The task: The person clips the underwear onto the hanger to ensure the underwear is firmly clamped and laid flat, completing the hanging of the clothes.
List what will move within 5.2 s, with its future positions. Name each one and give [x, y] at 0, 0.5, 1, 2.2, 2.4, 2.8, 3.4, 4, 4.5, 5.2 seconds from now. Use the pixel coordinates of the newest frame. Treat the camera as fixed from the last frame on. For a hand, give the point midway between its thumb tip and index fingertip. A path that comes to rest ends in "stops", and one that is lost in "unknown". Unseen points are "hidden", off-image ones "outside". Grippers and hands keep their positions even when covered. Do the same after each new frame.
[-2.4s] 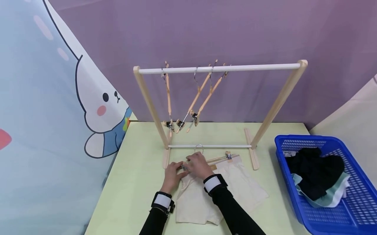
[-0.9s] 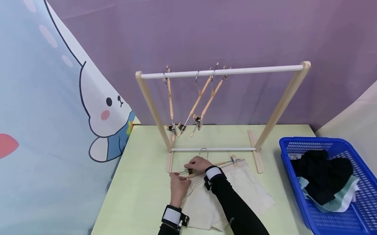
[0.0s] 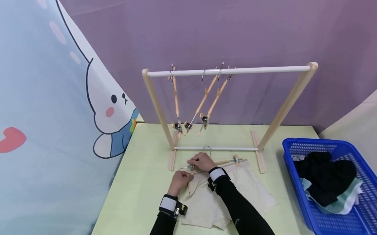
cream boxer shorts: [233, 189] [233, 189] [215, 196] [219, 196] stops
left hand: [191, 179] [191, 175] [188, 171] [187, 169] [187, 169] [186, 169] [185, 169] [180, 167] [163, 134] [158, 102]
right hand: [188, 164] [187, 161] [187, 162] [214, 154] [225, 154] [235, 161] [236, 167] [236, 164] stops

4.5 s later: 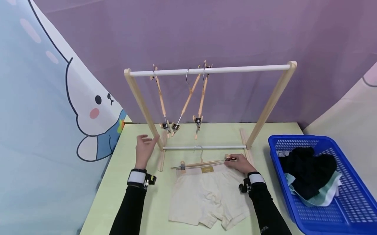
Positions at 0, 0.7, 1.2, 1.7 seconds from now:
left hand: [151, 135] [144, 103] [146, 104] unknown

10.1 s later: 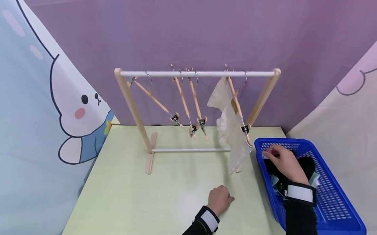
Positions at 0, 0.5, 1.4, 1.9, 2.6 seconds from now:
black boxer shorts: [302, 166] [286, 169] [287, 171] [286, 165] [289, 154]
left hand: [231, 201] [262, 198] [275, 199] stops
right hand: [265, 155] [288, 156] [287, 167] [294, 151] [299, 127]

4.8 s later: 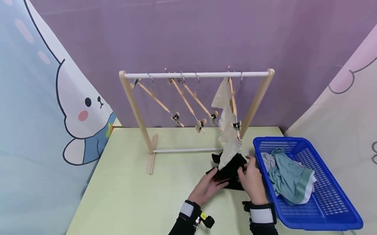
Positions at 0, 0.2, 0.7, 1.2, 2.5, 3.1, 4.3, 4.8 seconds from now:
black boxer shorts: [230, 173] [224, 175] [199, 185] [189, 174] [189, 166] [195, 182] [183, 163] [196, 183]
left hand: [221, 172] [212, 172] [191, 169] [189, 154] [178, 144] [198, 165] [153, 149] [156, 156]
right hand: [242, 162] [233, 166] [212, 175] [194, 159] [204, 157] [197, 159] [214, 164] [224, 153]

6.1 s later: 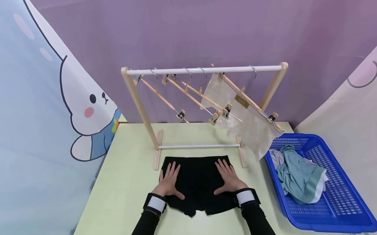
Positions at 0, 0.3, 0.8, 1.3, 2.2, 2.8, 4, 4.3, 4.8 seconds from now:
wooden clip hanger: [202, 95] [202, 95] [202, 95] [202, 95] [202, 95] [202, 95] [201, 97] [204, 97] [210, 101]
left hand: [180, 181] [181, 177] [153, 135] [143, 106] [140, 97] stops
right hand: [214, 177] [214, 177] [214, 177] [213, 176] [214, 173] [218, 143] [224, 116] [227, 115] [233, 121]

